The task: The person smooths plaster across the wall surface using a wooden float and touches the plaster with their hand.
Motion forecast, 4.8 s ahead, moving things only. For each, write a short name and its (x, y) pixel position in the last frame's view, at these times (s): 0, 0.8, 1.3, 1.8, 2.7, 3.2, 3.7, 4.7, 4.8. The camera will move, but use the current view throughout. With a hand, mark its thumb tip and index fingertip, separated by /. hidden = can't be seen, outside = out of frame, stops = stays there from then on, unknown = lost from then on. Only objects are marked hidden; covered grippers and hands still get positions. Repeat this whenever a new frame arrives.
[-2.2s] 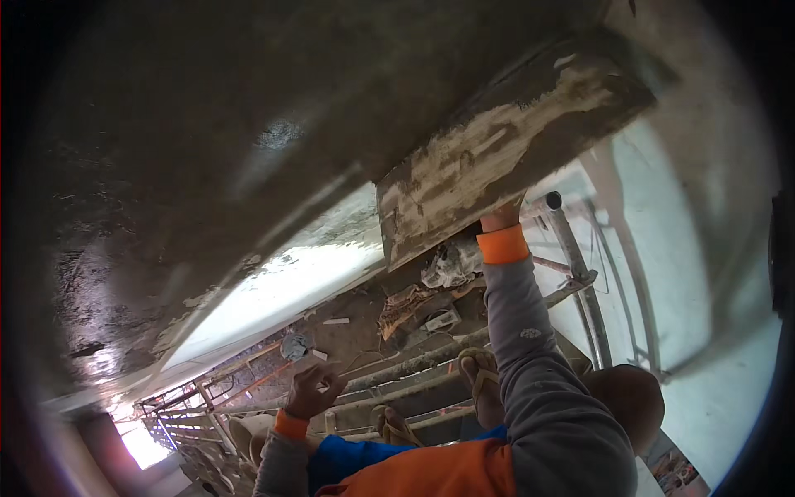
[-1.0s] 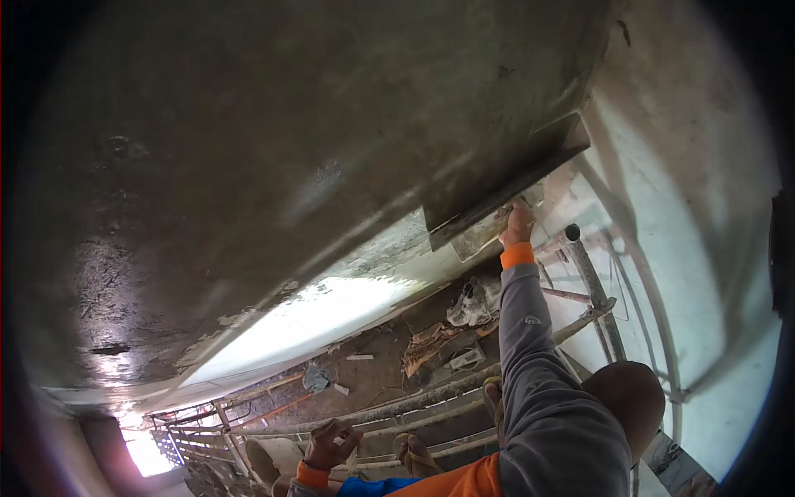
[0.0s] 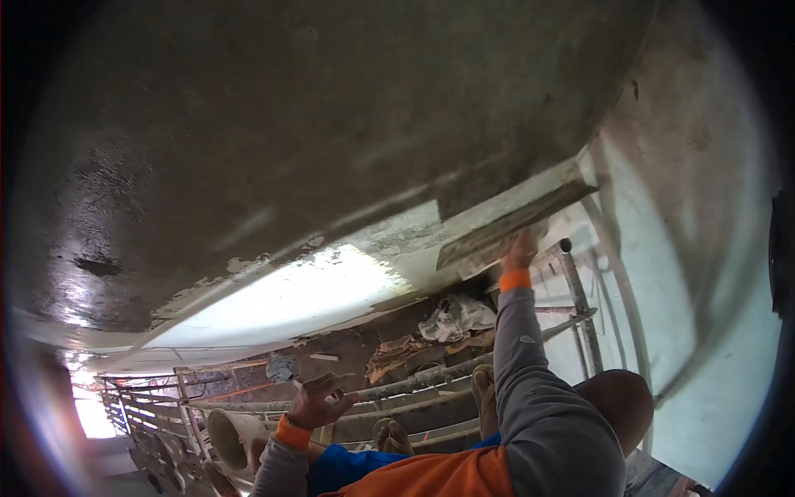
wooden plastering float: (515, 226) (446, 191) (470, 153) (361, 188) (427, 262) (411, 236) (416, 252) (238, 274) (252, 295)
left hand: (356, 396)/(350, 375) (351, 437)/(344, 416) (346, 449)/(349, 437) (353, 446)/(340, 415) (363, 471)/(345, 445) (364, 445)/(355, 421) (357, 447)/(345, 422) (341, 450)/(335, 436) (331, 457)/(332, 450)
right hand: (521, 223)/(518, 224) (447, 192)/(448, 186) (459, 176)/(444, 139) (408, 212)/(402, 187) (431, 273)/(428, 269) (430, 249)/(427, 240) (433, 257)/(432, 253) (281, 294)/(274, 260) (300, 304)/(280, 269)

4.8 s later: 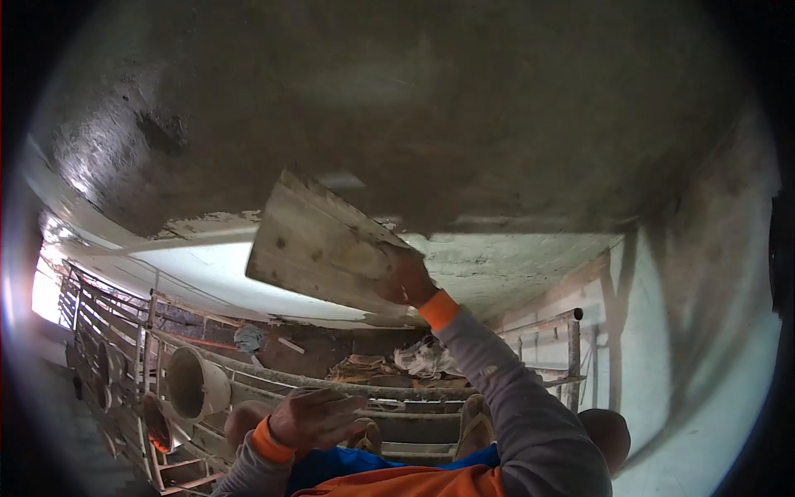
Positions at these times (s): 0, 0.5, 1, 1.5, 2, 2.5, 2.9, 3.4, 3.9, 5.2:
wooden plastering float: (329, 246) (478, 227) (513, 248) (401, 199) (463, 200) (487, 196) (599, 233) (365, 191) (476, 176) (303, 265)
left hand: (351, 428)/(361, 420) (358, 417)/(363, 389) (361, 417)/(373, 409) (358, 428)/(366, 415) (357, 419)/(360, 393) (359, 399)/(362, 374) (367, 400)/(372, 375) (366, 410)/(376, 390) (352, 423)/(353, 397) (341, 424)/(342, 403)
right hand: (372, 275)/(369, 235) (488, 251)/(491, 236) (506, 271)/(511, 264) (402, 252)/(410, 221) (483, 247)/(496, 227) (499, 239)/(514, 216) (597, 237)/(600, 233) (401, 236)/(416, 203) (489, 215)/(506, 201) (341, 290)/(345, 246)

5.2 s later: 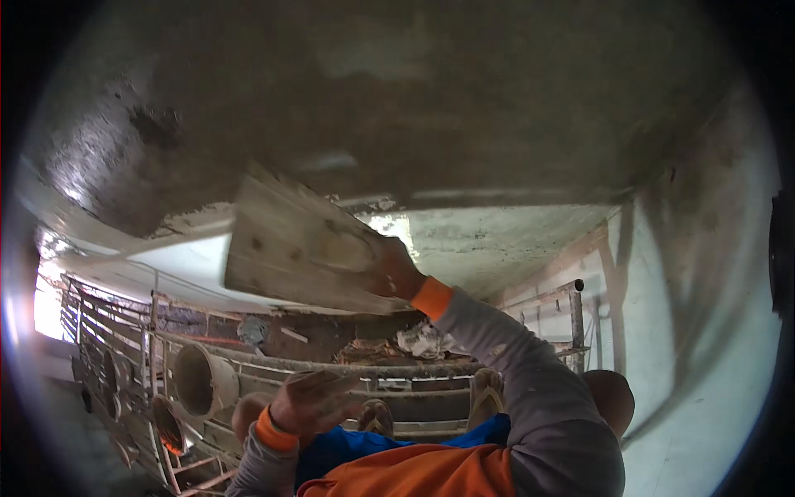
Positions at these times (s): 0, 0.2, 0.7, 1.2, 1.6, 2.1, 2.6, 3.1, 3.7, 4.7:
wooden plastering float: (308, 248) (402, 285) (508, 285) (476, 266) (483, 275) (460, 267) (488, 249) (545, 198) (476, 276) (456, 282)
left hand: (356, 405)/(356, 382) (369, 411)/(367, 375) (393, 395)/(396, 370) (368, 423)/(359, 397) (385, 392)/(382, 367) (381, 403)/(376, 380) (389, 411)/(385, 384) (405, 391)/(405, 360) (377, 404)/(371, 381) (386, 410)/(383, 386)
right hand: (347, 271)/(348, 227) (428, 300)/(431, 269) (522, 308)/(522, 298) (477, 275)/(477, 273) (488, 295)/(485, 284) (458, 281)/(456, 271) (486, 262)/(485, 245) (538, 237)/(535, 214) (475, 286)/(473, 272) (460, 288)/(459, 275)

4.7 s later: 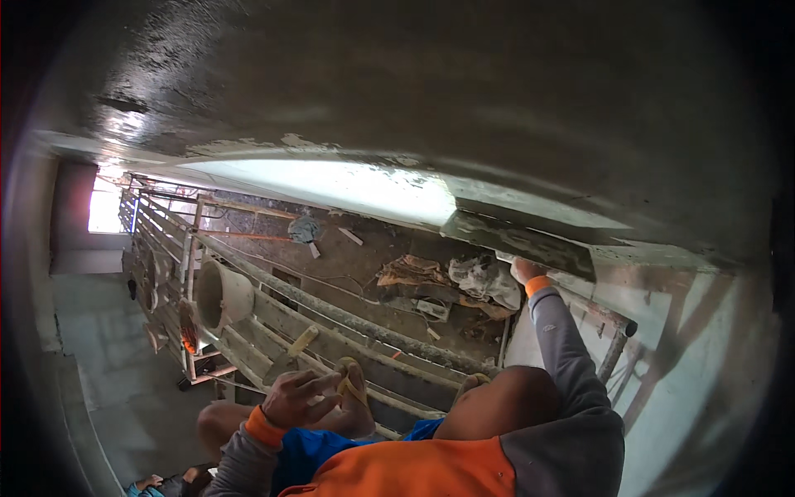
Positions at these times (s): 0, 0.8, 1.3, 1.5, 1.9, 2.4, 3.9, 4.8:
wooden plastering float: (519, 245) (666, 249) (582, 208) (683, 231) (572, 249) (617, 234) (565, 227) (564, 245)
left hand: (343, 399)/(345, 378) (365, 394)/(372, 367) (367, 381)/(373, 356) (358, 380)/(365, 358) (373, 379)/(381, 352) (370, 385)/(377, 360) (365, 387)/(372, 367) (345, 385)/(345, 361)
right hand: (521, 254)/(525, 237) (619, 264)/(626, 257) (564, 252)/(568, 243) (635, 266)/(642, 259) (565, 275)/(570, 252) (617, 257)/(632, 234) (559, 251)/(566, 235) (560, 259)/(562, 258)

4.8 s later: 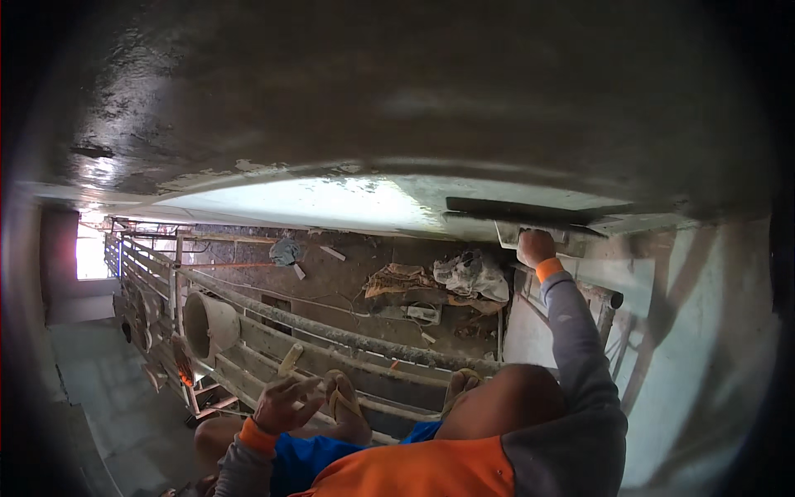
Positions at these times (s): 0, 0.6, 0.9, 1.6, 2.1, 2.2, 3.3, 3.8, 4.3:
wooden plastering float: (524, 229) (543, 245) (505, 254) (491, 234) (529, 236) (538, 234) (463, 212) (592, 208) (526, 245)
left hand: (321, 398)/(316, 375) (329, 395)/(327, 373) (327, 394)/(326, 372) (331, 396)/(327, 373) (329, 395)/(325, 373) (331, 388)/(328, 366) (315, 423)/(308, 401) (340, 402)/(341, 379) (329, 378)/(329, 359)
right hand: (522, 243)/(524, 242) (536, 266)/(542, 253) (491, 273)/(501, 259) (486, 245)/(486, 230) (528, 247)/(530, 228) (539, 243)/(541, 222) (465, 233)/(460, 217) (569, 255)/(570, 236) (521, 255)/(522, 239)

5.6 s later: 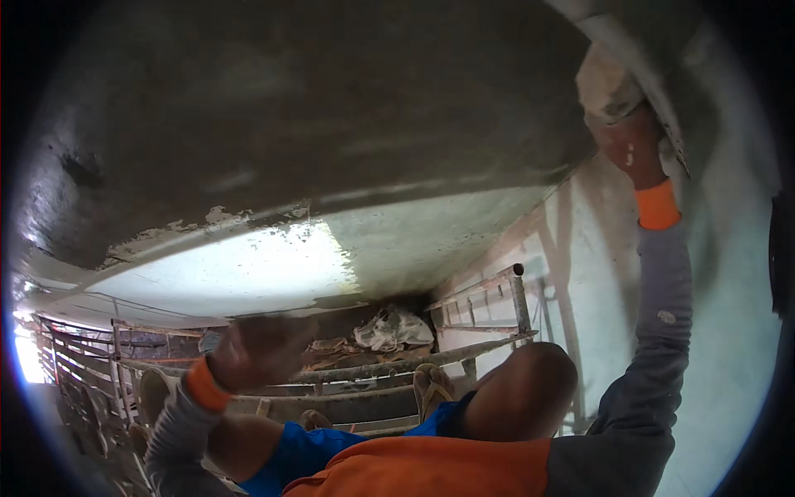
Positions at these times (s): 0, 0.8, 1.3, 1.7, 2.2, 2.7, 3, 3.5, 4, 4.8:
wooden plastering float: (627, 68) (436, 243) (453, 209) (465, 210) (476, 211) (407, 114) (128, 165) (66, 124) outside (128, 151)
right hand: (576, 128)/(577, 113) (446, 296)/(438, 273) (446, 282)/(447, 262) (452, 284)/(461, 278) (464, 282)/(472, 271) (383, 229)/(388, 210) (177, 204)/(167, 195) (89, 160)/(92, 149) (333, 66)/(340, 44) (160, 196)/(160, 187)

